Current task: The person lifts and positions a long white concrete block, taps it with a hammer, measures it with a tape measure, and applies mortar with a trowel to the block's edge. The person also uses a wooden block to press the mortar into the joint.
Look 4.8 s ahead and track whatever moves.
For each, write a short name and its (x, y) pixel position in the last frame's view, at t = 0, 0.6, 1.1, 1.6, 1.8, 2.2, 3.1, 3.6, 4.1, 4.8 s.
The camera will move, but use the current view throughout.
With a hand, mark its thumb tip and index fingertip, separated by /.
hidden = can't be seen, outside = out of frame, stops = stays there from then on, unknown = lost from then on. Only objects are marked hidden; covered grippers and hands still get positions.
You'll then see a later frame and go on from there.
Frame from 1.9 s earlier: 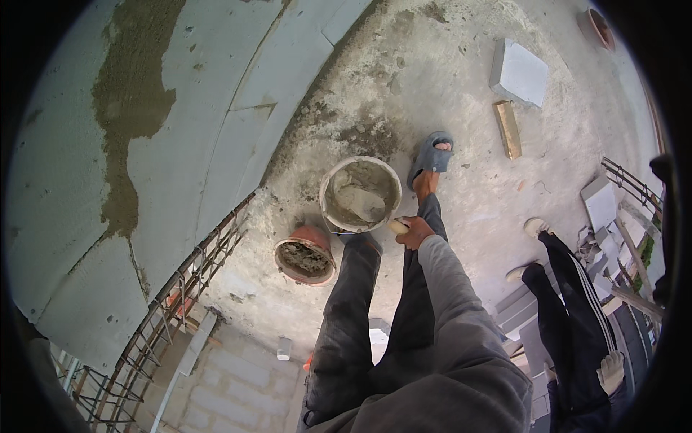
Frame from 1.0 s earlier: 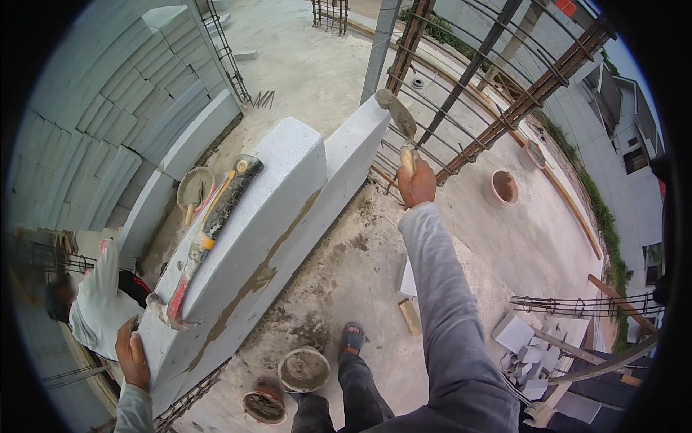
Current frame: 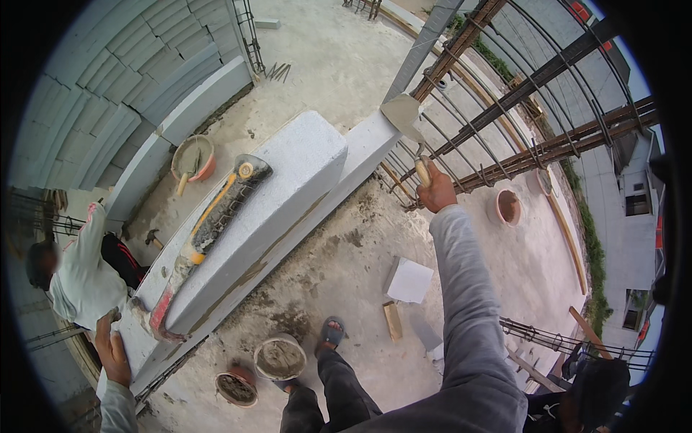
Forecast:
steel trowel with wooden handle: (407, 123) (356, 258) (295, 344) (288, 355) (329, 333) (396, 195) (384, 165) (364, 191) (399, 152) (382, 110)
right hand: (420, 186)/(425, 157) (355, 310)/(361, 287) (294, 364)/(302, 357) (291, 382)/(291, 374) (329, 372)/(331, 360) (385, 249)/(395, 230) (417, 192)/(408, 168) (402, 217)/(393, 191) (423, 187)/(420, 161) (423, 114)/(417, 109)

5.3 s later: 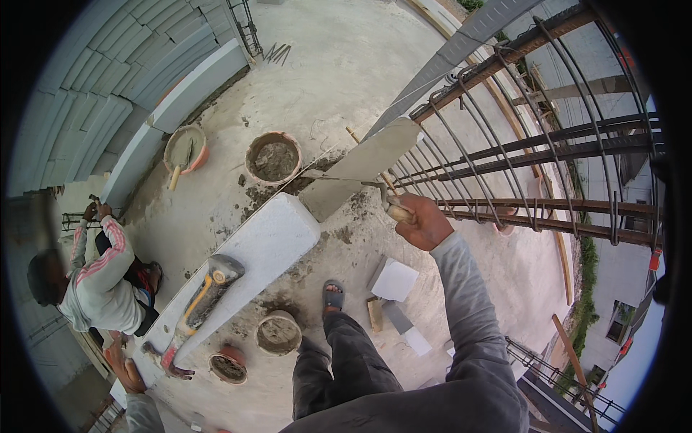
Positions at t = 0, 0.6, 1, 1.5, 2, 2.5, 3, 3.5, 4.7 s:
steel trowel with wooden handle: (358, 182) (349, 239) (326, 321) (278, 333) (278, 341) (336, 311) (323, 245) (328, 221) (326, 231)
left hand: (127, 360)/(118, 340) (124, 355)/(117, 333) (116, 353)/(114, 333) (68, 347)/(63, 332) unknown
right hand: (393, 224)/(389, 211) (363, 268)/(363, 273) (341, 349)/(345, 340) (281, 351)/(286, 348) (279, 361)/(281, 360) (331, 350)/(334, 338) (325, 298)/(333, 275) (337, 276)/(341, 264) (342, 306)/(341, 279)

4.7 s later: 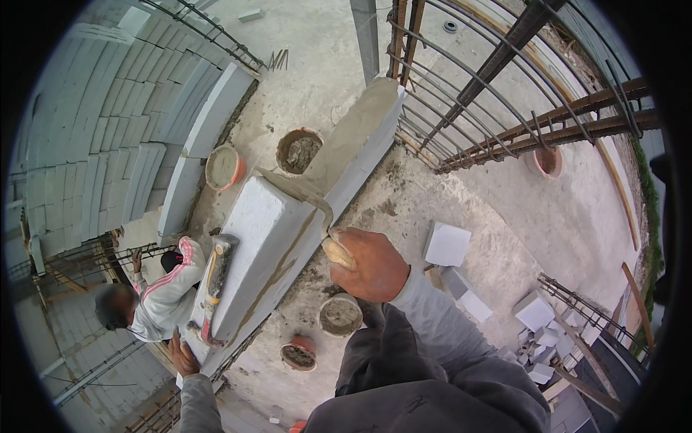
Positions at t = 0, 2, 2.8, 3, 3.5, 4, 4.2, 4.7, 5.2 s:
steel trowel with wooden handle: (310, 199) (354, 316) hidden hidden hidden hidden hidden hidden hidden
long white concrete block: (465, 294) (460, 293) (463, 360) (436, 292) (434, 168) (402, 132) (398, 129) (384, 125) (391, 125)
left hand: (183, 342)/(175, 329) (239, 384)/(220, 383) (425, 411)/(417, 369) (426, 387)/(413, 335) (454, 241)/(427, 128) (453, 146)/(384, 50) (434, 138)/(375, 45) (422, 121)/(336, 31) (400, 82)/(342, 12)
right hand: (337, 266)/(334, 240) (465, 312)/(478, 294) (549, 373)/(600, 310) (521, 297)/(501, 256) (475, 161)/(452, 148) (444, 120)/(412, 116) (446, 117)/(406, 113) (435, 118)/(394, 122) (432, 122)/(398, 123)

